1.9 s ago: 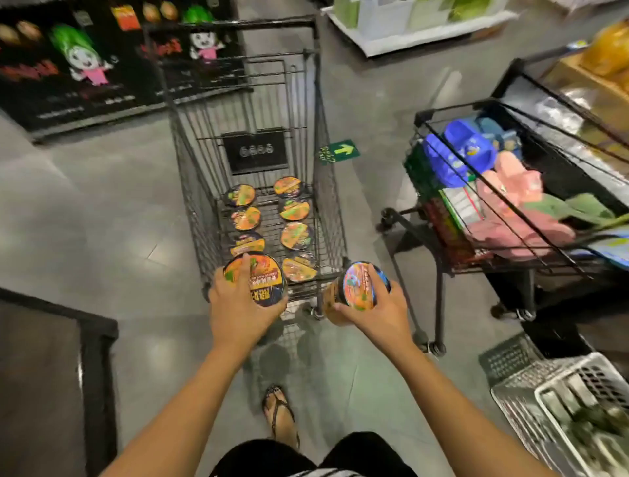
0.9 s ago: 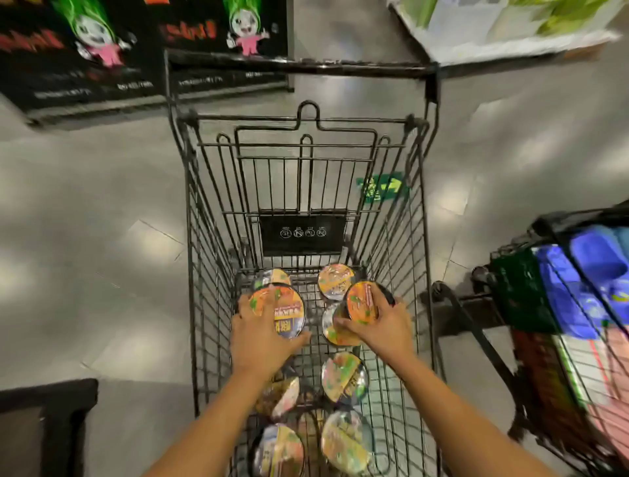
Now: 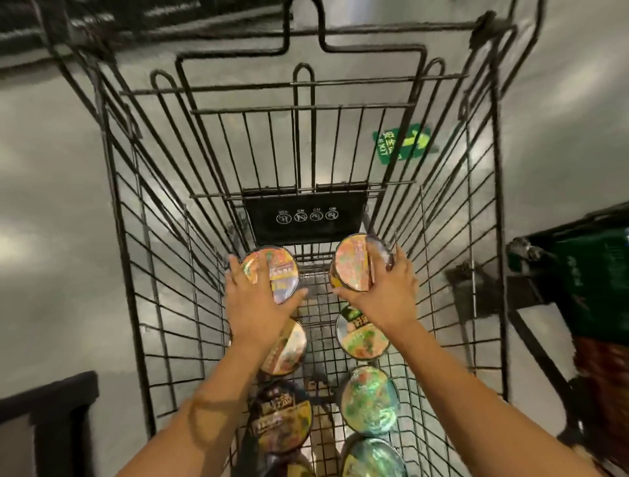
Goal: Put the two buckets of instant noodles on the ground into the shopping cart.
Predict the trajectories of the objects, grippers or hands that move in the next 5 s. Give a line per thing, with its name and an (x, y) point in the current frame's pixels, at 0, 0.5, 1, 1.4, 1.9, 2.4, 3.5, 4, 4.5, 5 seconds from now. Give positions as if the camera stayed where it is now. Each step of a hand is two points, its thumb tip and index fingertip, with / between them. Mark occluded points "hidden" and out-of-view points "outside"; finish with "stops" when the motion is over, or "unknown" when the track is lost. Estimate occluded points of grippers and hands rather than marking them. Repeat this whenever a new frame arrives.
left hand: (305, 287)/(256, 252) outside/(264, 420) outside outside outside outside outside outside outside unknown
right hand: (334, 286)/(377, 244) outside/(425, 465) outside outside outside outside outside outside outside unknown

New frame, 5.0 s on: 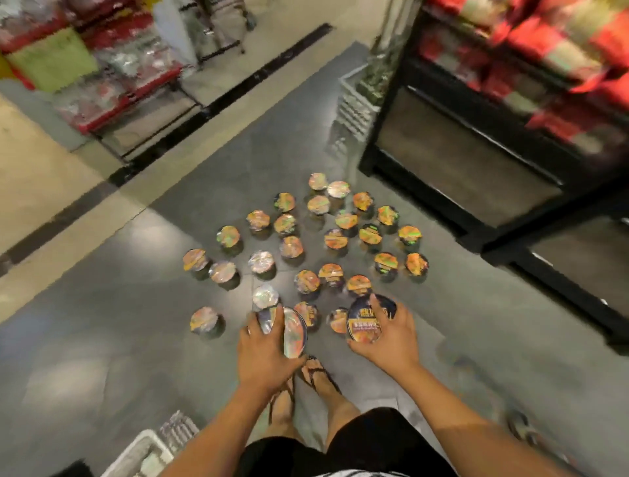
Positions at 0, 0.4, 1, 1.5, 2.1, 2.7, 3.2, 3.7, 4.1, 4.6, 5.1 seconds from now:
instant noodle bucket: (281, 331) (402, 339) outside outside outside outside outside outside hidden hidden hidden
instant noodle bucket: (371, 320) (487, 419) outside outside outside outside outside outside outside hidden hidden
left hand: (308, 355)/(278, 309) (410, 378)/(409, 316) outside outside outside outside outside outside outside (474, 443)/outside (357, 389)/(314, 401)
right hand: (349, 339)/(374, 296) (455, 405)/(506, 405) outside outside outside outside outside outside outside (453, 375)/(411, 339) (370, 322)/(358, 287)

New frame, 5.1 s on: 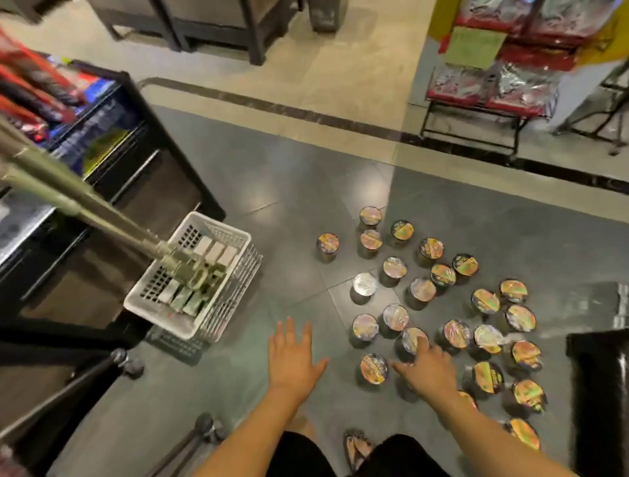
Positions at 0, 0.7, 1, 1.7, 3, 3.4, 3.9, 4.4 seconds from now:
instant noodle bucket: (328, 244) (328, 244) (328, 244) (328, 241) (310, 201) (327, 239) (396, 403) outside
instant noodle bucket: (365, 285) (365, 285) (365, 285) (364, 283) (388, 243) (385, 329) outside outside
left hand: (328, 353)/(306, 318) (330, 250)/(322, 230) (336, 255)/(327, 237) (337, 251)/(329, 234) (322, 223)/(315, 196) (326, 268)/(340, 235) (368, 432)/(417, 401) outside
right hand: (390, 358)/(419, 339) (363, 270)/(389, 266) (353, 277)/(377, 271) (350, 282)/(371, 276) (358, 243)/(403, 236) (353, 313)/(406, 331) outside outside

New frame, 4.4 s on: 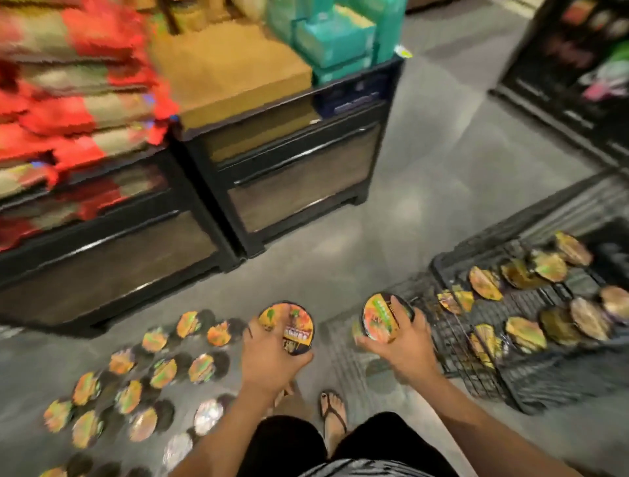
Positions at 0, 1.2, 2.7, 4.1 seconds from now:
instant noodle bucket: (286, 328) (541, 263) (532, 251) hidden
instant noodle bucket: (386, 318) (589, 328) (584, 291) hidden
left hand: (313, 350)/(286, 305) (535, 294)/(549, 260) (505, 272)/(532, 260) outside
right hand: (359, 339)/(394, 300) (554, 313)/(597, 341) (520, 272)/(549, 327) outside

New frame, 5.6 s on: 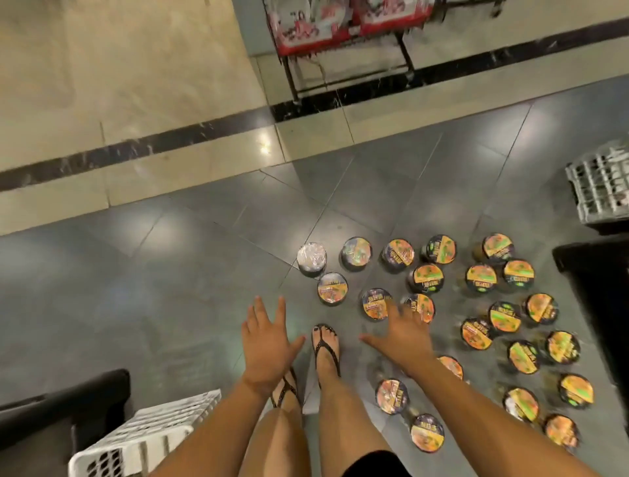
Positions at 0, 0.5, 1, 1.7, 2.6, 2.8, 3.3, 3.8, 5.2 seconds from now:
instant noodle bucket: (312, 258) (312, 258) (313, 257) (299, 263) outside outside outside outside outside
instant noodle bucket: (332, 288) (332, 288) (329, 288) (374, 292) outside outside outside outside outside
left hand: (307, 337)/(280, 299) (315, 271)/(300, 250) (324, 268)/(309, 246) (313, 284)/(298, 245) outside/(352, 440) outside outside outside outside
right hand: (359, 333)/(390, 295) (321, 298)/(340, 273) (315, 297)/(337, 277) (350, 299)/(381, 278) outside outside outside outside outside

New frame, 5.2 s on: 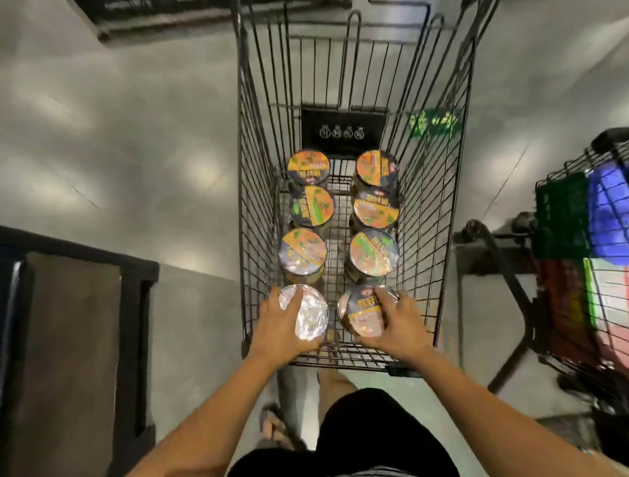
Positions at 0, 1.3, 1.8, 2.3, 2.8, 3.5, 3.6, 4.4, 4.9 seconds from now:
left hand: (325, 337)/(299, 286) (317, 372)/(334, 319) outside outside outside outside outside outside outside
right hand: (353, 336)/(376, 293) (351, 393)/(404, 395) outside outside outside outside outside outside outside

